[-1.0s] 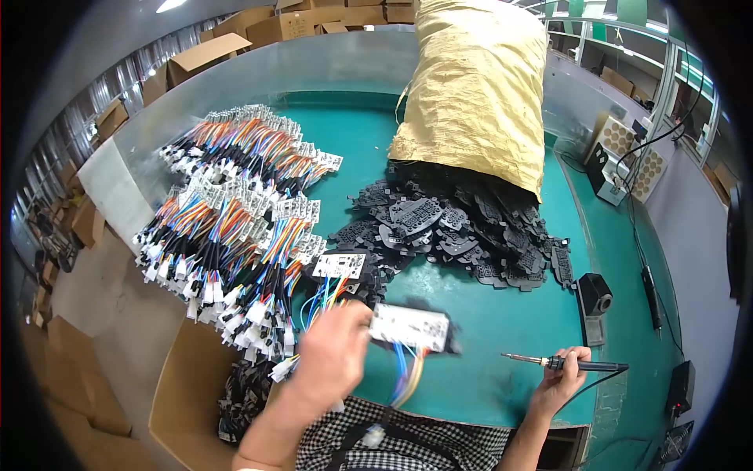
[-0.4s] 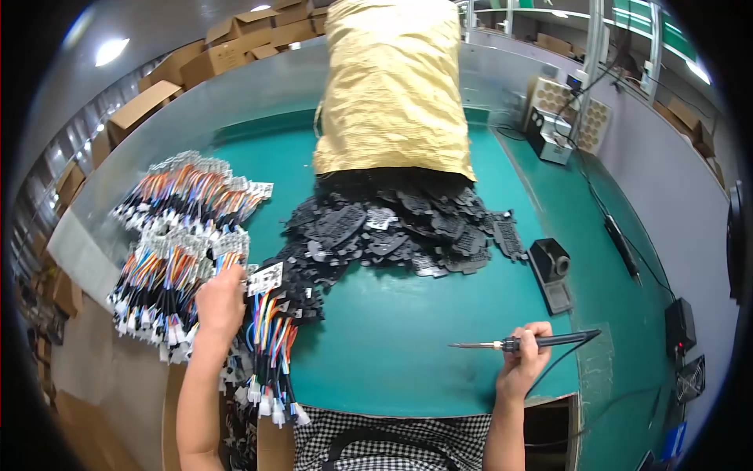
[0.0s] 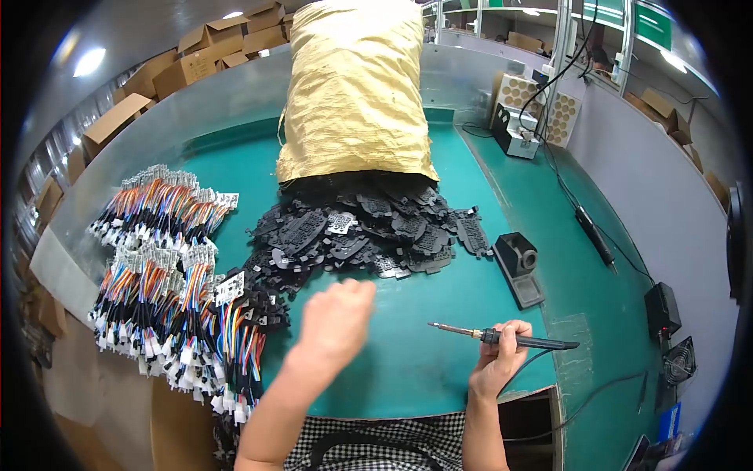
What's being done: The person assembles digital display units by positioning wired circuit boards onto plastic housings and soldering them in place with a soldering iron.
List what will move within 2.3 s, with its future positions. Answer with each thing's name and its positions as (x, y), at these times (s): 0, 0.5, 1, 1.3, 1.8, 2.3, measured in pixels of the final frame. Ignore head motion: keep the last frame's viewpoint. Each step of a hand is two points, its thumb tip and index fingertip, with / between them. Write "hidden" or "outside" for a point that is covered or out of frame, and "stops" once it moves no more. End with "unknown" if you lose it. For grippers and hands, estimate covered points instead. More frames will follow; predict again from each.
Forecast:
soldering iron: (500, 337) (513, 335) (492, 339) (453, 343) (436, 345) (434, 347)
black plastic housing: hidden hidden (368, 357) (362, 365) (365, 373) hidden
left hand: (363, 307)/(360, 300) (405, 259)/(415, 246) (347, 400)/(353, 394) (351, 391)/(340, 359) (347, 392)/(336, 351) unknown
right hand: (512, 325)/(509, 330) (528, 327)/(521, 330) (504, 327)/(502, 330) (442, 336)/(449, 340) (414, 344)/(425, 347) (413, 347)/(423, 348)

